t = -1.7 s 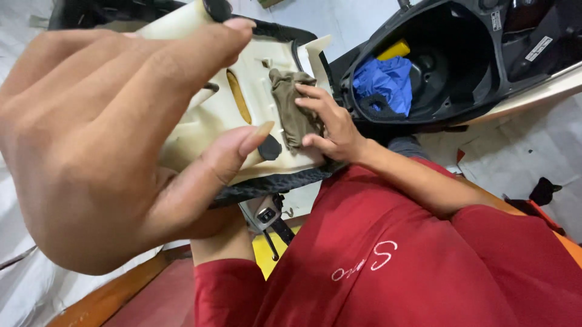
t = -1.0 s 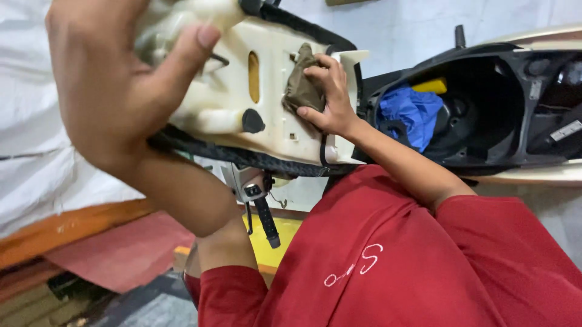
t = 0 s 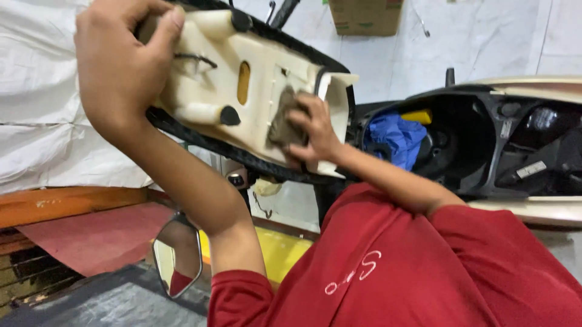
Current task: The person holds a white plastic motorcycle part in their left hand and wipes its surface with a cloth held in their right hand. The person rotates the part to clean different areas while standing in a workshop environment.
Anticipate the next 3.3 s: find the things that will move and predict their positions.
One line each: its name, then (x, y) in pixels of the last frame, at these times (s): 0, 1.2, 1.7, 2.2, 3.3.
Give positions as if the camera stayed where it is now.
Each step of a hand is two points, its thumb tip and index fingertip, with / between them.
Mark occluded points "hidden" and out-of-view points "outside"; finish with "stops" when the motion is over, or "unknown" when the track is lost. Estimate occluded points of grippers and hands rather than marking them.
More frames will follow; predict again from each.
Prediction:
olive-brown cloth: (287, 123) (297, 88) (291, 97) (286, 124) (295, 96)
scooter seat with white plastic underside: (235, 85) (226, 98) (223, 96) stops
left hand: (177, 17)/(171, 11) (157, 46)/(145, 45) (150, 55)/(148, 44) (153, 54)/(154, 45) (147, 51)/(141, 49)
right hand: (286, 147)/(287, 115) (294, 108)/(303, 79) (287, 122)/(292, 95) (286, 153)/(281, 128) (295, 121)/(296, 95)

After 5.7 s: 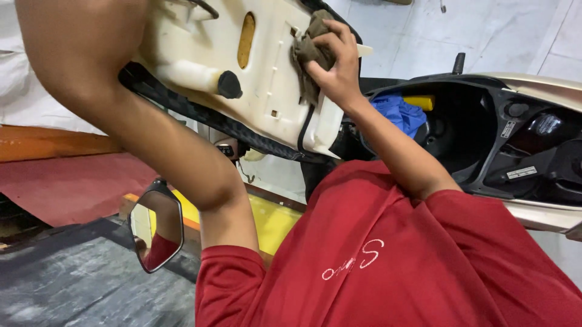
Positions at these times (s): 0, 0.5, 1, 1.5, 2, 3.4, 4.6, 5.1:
olive-brown cloth: (312, 53) (309, 59) (306, 58) (298, 71) (299, 82) (306, 97) (304, 75) (301, 82)
scooter seat with white plastic underside: hidden (245, 45) (258, 7) outside (252, 14) (269, 39) (262, 36) (260, 28)
right hand: (309, 70)/(312, 53) (306, 82)/(310, 64) (297, 85)/(308, 59) (288, 93)/(301, 65) (293, 103)/(297, 66) (302, 117)/(300, 79) (297, 102)/(292, 61) (297, 104)/(288, 66)

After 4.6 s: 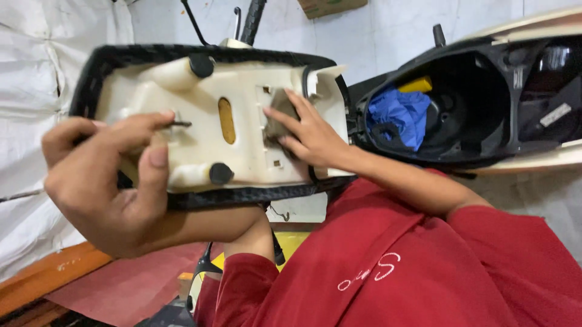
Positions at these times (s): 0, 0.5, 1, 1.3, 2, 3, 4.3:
olive-brown cloth: (280, 116) (279, 123) (281, 119) (281, 125) (278, 106) (281, 134) (270, 148)
scooter seat with white plastic underside: (216, 123) (213, 116) (213, 109) (216, 107) (220, 118) (219, 116) (197, 139)
left hand: (155, 139)/(153, 135) (143, 136)/(145, 127) (153, 137)/(157, 127) (154, 134)/(160, 132) (136, 150)/(149, 149) (155, 136)/(152, 133) (205, 173)/(198, 168)
right hand: (283, 140)/(264, 109) (284, 142)/(263, 114) (285, 136)/(265, 108) (286, 139)/(265, 115) (280, 131)/(264, 114) (286, 152)/(267, 136) (278, 164)/(257, 151)

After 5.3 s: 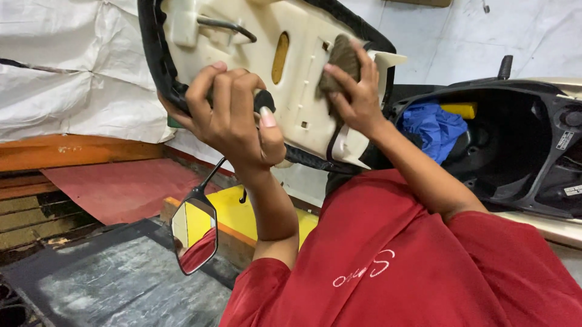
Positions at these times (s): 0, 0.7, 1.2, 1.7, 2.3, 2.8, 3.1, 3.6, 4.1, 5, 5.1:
olive-brown cloth: (340, 65) (319, 95) (333, 92) (335, 65) (330, 89) (326, 87) (335, 83) (335, 58) (320, 100) (320, 104) (322, 105)
scooter seat with white plastic underside: (271, 60) (275, 61) (274, 53) (281, 54) (274, 54) (273, 61) (273, 59) (272, 60) (271, 55) (267, 71) (269, 70)
left hand: (269, 110)/(264, 87) (274, 107)/(265, 88) (269, 101)/(262, 85) (273, 97)/(263, 83) (267, 100)/(259, 83) (266, 101)/(258, 84) (263, 105)/(257, 84) (264, 109)/(255, 83) (265, 107)/(256, 83) (257, 121)/(255, 92) (260, 123)/(257, 92)
right hand: (328, 100)/(320, 78) (315, 116)/(305, 105) (327, 121)/(320, 105) (320, 89)/(323, 77) (323, 118)/(323, 102) (322, 107)/(323, 93) (328, 114)/(328, 98) (326, 87)/(333, 70) (322, 119)/(324, 103) (321, 127)/(323, 107) (319, 132)/(322, 115)

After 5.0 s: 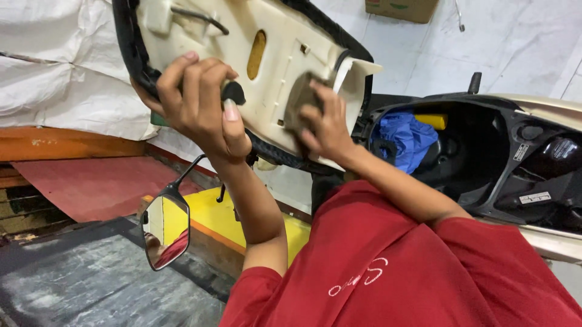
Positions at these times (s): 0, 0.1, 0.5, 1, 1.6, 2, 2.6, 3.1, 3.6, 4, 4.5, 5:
olive-brown cloth: (302, 104) (304, 104) (298, 108) (300, 107) (311, 83) (318, 64) (311, 87) (307, 78) (293, 101) (302, 84) (294, 96) (300, 98)
scooter seat with white plastic underside: (247, 57) (249, 56) (248, 53) (240, 48) (222, 53) (222, 50) (231, 46) (232, 49) (228, 53) (225, 52) (227, 42) (225, 39)
left hand: (235, 105)/(235, 78) (238, 106)/(238, 79) (246, 103)/(237, 73) (239, 101)/(236, 73) (235, 109)/(234, 82) (239, 112)/(232, 79) (240, 104)/(231, 74) (241, 100)/(229, 78) (237, 99)/(224, 79) (235, 96)/(223, 78) (234, 91)/(225, 77) (235, 86)/(222, 75)
right hand: (302, 126)/(305, 106) (300, 131)/(303, 113) (305, 117)/(307, 96) (301, 133)/(301, 115) (307, 113)/(311, 88) (312, 95)/(318, 72) (304, 117)/(310, 93) (307, 102)/(310, 79) (297, 114)/(298, 91) (300, 106)/(301, 84) (294, 118)/(293, 100) (299, 122)/(295, 105)

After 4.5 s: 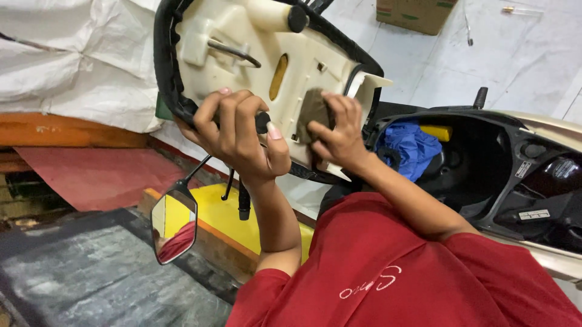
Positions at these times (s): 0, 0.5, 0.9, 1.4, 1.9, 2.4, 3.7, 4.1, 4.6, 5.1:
olive-brown cloth: (315, 116) (320, 117) (314, 117) (316, 111) (318, 89) (322, 87) (327, 80) (325, 79) (317, 81) (317, 95)
scooter seat with white plastic underside: (269, 77) (267, 73) (268, 73) (263, 80) (257, 81) (251, 87) (252, 92) (251, 88) (245, 85) (249, 88)
left hand: (274, 122)/(263, 106) (274, 117)/(261, 104) (274, 120)/(263, 105) (266, 123)/(259, 110) (260, 122)/(258, 105) (253, 127)/(257, 105) (254, 134)/(255, 111) (252, 131)/(255, 110) (244, 136)/(253, 103) (250, 125)/(253, 104)
right hand: (313, 136)/(314, 120) (317, 139)/(315, 124) (314, 137)/(315, 122) (311, 132)/(315, 115) (315, 121)/(317, 106) (320, 115)/(323, 101) (317, 111)/(325, 89) (318, 111)/(325, 89) (309, 110)/(315, 91) (316, 114)/(321, 97)

